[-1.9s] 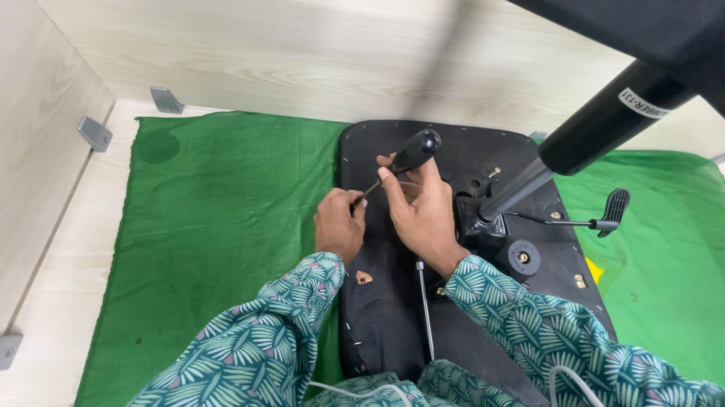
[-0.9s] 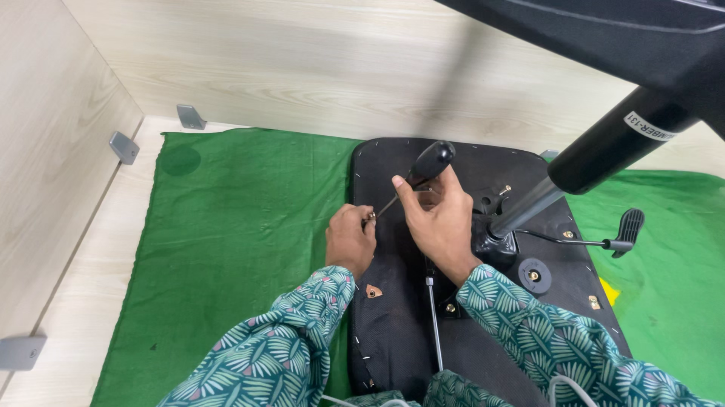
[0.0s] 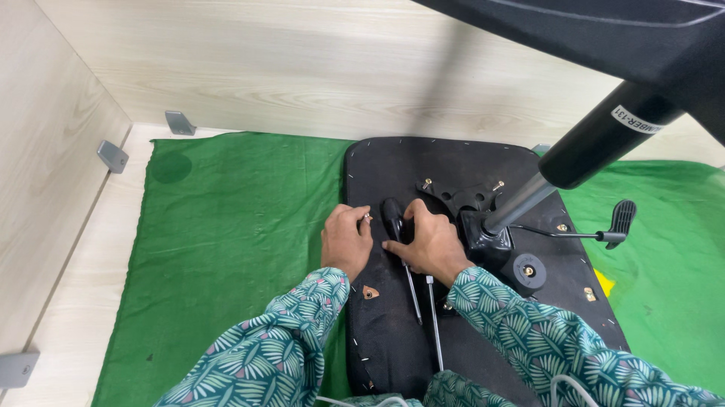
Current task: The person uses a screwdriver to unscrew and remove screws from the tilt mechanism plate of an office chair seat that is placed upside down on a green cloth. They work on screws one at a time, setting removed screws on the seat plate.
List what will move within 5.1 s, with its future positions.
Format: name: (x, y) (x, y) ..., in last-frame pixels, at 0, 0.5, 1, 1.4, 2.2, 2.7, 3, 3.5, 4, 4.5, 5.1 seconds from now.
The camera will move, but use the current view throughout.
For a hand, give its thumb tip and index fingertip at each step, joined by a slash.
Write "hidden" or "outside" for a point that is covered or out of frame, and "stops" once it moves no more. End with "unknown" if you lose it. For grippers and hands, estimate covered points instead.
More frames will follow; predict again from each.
long black-handled screwdriver: (429, 283) (429, 278) (413, 204) (398, 161) (403, 150) (406, 149) (401, 145) (397, 144) (393, 139) (382, 141) (405, 138)
right hand: (386, 246)/(411, 222) (413, 246)/(414, 221) (406, 165)/(430, 120) (397, 139)/(430, 84) (410, 133)/(441, 83) (403, 141)/(430, 102) (396, 146)/(419, 105) (393, 149)/(402, 120) (394, 147)/(403, 117) (380, 153)/(394, 111) (403, 145)/(408, 112)

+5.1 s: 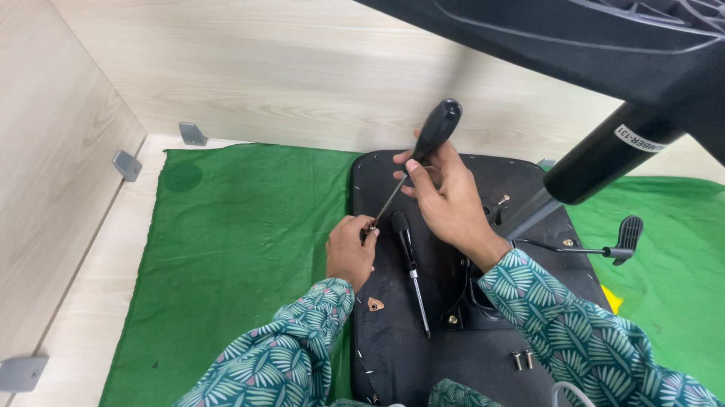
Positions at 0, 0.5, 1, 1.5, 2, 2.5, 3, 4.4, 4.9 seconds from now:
long black-handled screwdriver: (416, 161) (404, 166) (410, 169) (405, 169) (427, 177) (414, 176) (405, 173) (404, 181) (404, 175)
right hand: (412, 163)/(417, 130) (387, 169)/(406, 164) (390, 167)/(406, 149) (388, 177)/(395, 161) (400, 174)/(423, 178) (387, 174)/(411, 164) (385, 177)/(397, 158) (376, 187)/(399, 176) (389, 183)/(389, 163)

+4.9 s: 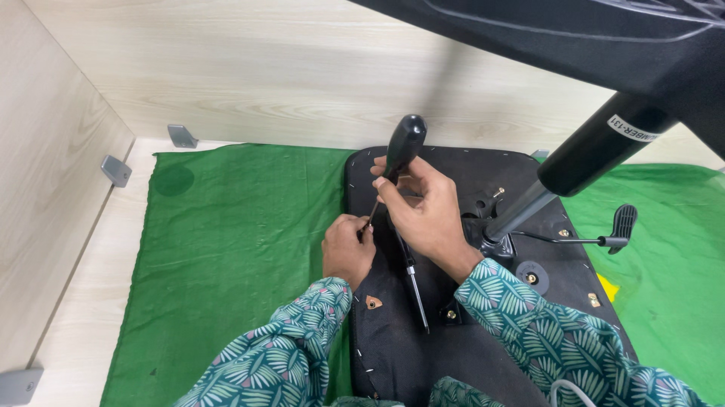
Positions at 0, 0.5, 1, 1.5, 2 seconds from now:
long black-handled screwdriver: (392, 172) (385, 172) (390, 179) (413, 157) (405, 226)
right hand: (377, 180)/(377, 160) (370, 181)/(378, 168) (365, 185)/(383, 170) (393, 152)/(397, 140) (371, 215)/(382, 221)

